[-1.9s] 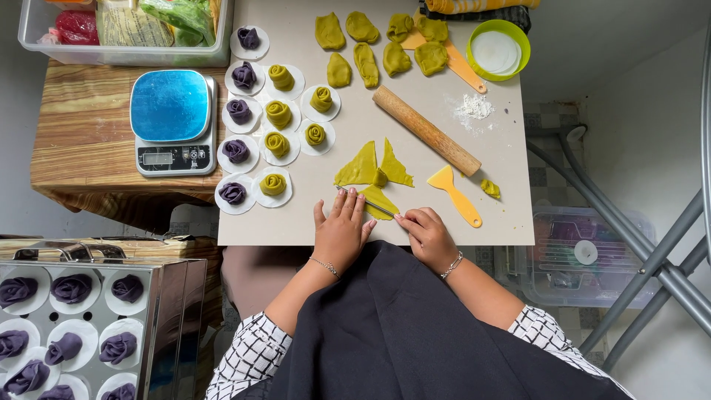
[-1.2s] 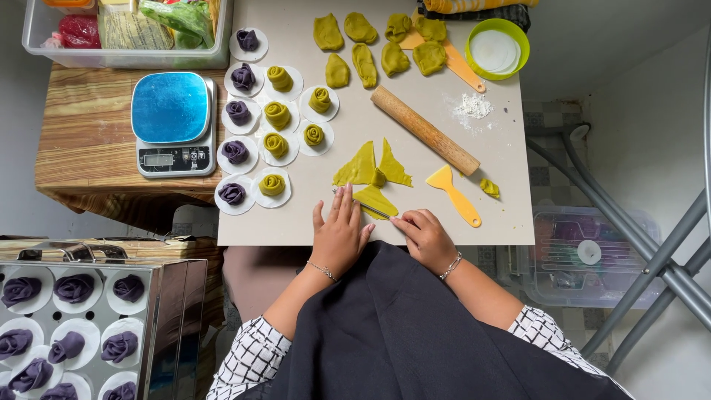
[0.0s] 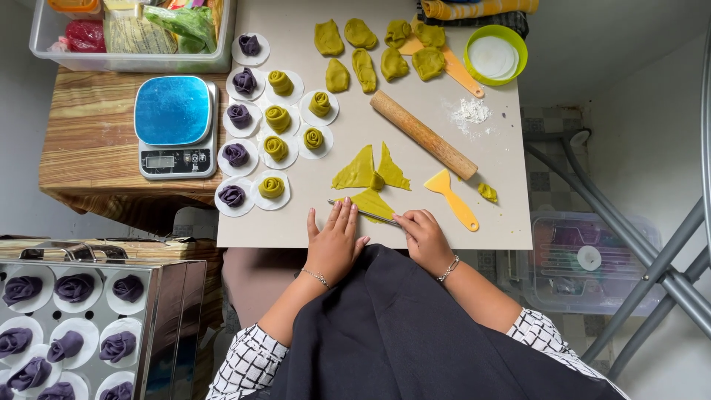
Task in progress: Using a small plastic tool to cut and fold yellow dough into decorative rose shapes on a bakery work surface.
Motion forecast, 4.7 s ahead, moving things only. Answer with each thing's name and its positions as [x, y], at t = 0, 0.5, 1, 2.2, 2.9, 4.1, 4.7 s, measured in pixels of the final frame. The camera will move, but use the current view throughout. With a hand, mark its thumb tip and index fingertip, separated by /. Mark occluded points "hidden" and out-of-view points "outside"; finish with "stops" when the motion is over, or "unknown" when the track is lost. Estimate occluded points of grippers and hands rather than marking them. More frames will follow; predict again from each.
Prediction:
thin metal rod: [366, 214] [359, 184] [365, 174] [364, 179] [363, 178] [364, 174] [363, 172]
left hand: [368, 237]/[355, 208] [367, 220]/[356, 187] [366, 215]/[356, 184] [386, 217]/[367, 190] [397, 210]/[361, 183] [403, 208]/[362, 185] [399, 204]/[358, 183]
right hand: [408, 226]/[392, 218] [392, 159]/[377, 160] [392, 148]/[382, 155] [386, 156]/[383, 164] [384, 154]/[382, 162] [390, 160]/[378, 162] [391, 161]/[375, 161]

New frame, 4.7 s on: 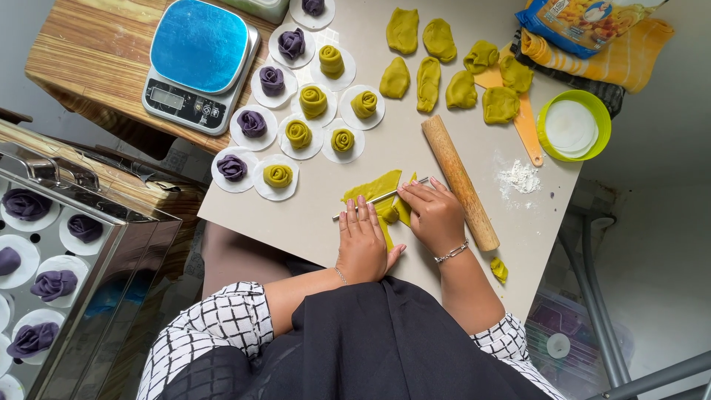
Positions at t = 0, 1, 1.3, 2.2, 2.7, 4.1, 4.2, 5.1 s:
thin metal rod: [381, 198] [378, 194] [376, 192] [375, 191] [374, 189] [368, 184] [368, 183] [364, 179]
left hand: [404, 245]/[371, 206] [404, 239]/[365, 197] [401, 235]/[363, 194] [405, 245]/[376, 206] [404, 240]/[373, 202] [397, 224]/[362, 186] [396, 222]/[362, 185] [394, 211]/[356, 176]
right hand: [416, 201]/[399, 193] [414, 200]/[392, 182] [412, 197]/[390, 180] [418, 193]/[399, 181] [416, 194]/[397, 179] [412, 185]/[388, 168] [411, 185]/[388, 167] [407, 180]/[382, 160]

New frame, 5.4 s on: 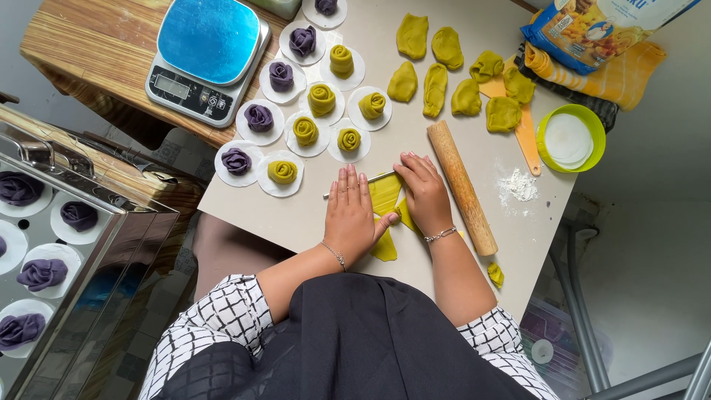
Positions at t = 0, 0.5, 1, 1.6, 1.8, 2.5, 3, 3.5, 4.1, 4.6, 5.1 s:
thin metal rod: [371, 180] [371, 187] [368, 176] [381, 159] stops
left hand: [398, 215]/[363, 177] [395, 226]/[365, 190] [388, 227]/[374, 194] [384, 219]/[381, 187] [391, 217]/[387, 185] [396, 211]/[385, 177] [395, 209]/[383, 178] [399, 213]/[392, 179] [399, 214]/[394, 180] [396, 208]/[385, 174] [397, 212]/[392, 180]
right hand: [409, 178]/[394, 167] [408, 178]/[402, 179] [410, 177]/[402, 178] [428, 169]/[418, 168] [428, 168]/[418, 165] stops

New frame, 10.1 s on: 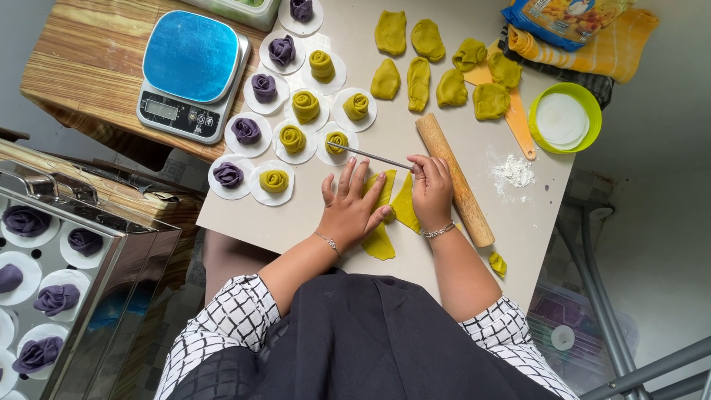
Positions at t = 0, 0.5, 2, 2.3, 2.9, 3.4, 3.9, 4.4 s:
thin metal rod: [372, 157] [372, 156] [372, 157] [372, 156] [367, 207] [370, 212] [370, 208] [369, 205]
wooden rolling pin: [455, 180] [455, 180] [455, 180] [455, 180] [455, 180] [468, 174] [481, 169] [485, 167]
left hand: [389, 208]/[383, 176] [389, 208]/[384, 178] [389, 208]/[385, 176] [387, 206]/[379, 175] [377, 250]/[370, 214] [387, 262]/[377, 224] [391, 260]/[374, 218] [394, 257]/[376, 216]
right hand: [419, 162]/[408, 157] [419, 162]/[408, 157] [418, 162]/[408, 158] [419, 162]/[409, 158] [399, 187]/[392, 183] [399, 198]/[395, 202] stops

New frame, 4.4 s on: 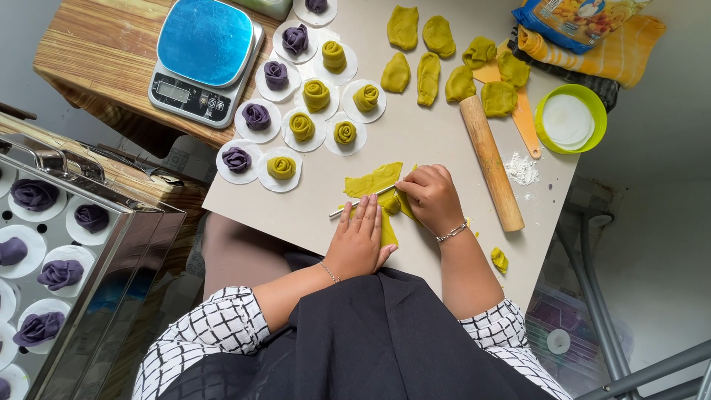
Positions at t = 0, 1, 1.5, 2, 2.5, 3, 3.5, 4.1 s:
thin metal rod: [374, 196] [370, 189] [369, 186] [368, 184] [369, 181] [369, 178] [368, 175] [366, 171]
left hand: [398, 248]/[381, 208] [401, 232]/[374, 194] [404, 229]/[373, 189] [407, 224]/[372, 184] unknown
right hand: [403, 184]/[398, 189] [403, 188]/[395, 186] [405, 186]/[395, 182] [411, 182]/[399, 179] [412, 181]/[397, 172] [411, 181]/[396, 167] [410, 180]/[393, 162] [407, 172]/[390, 155]

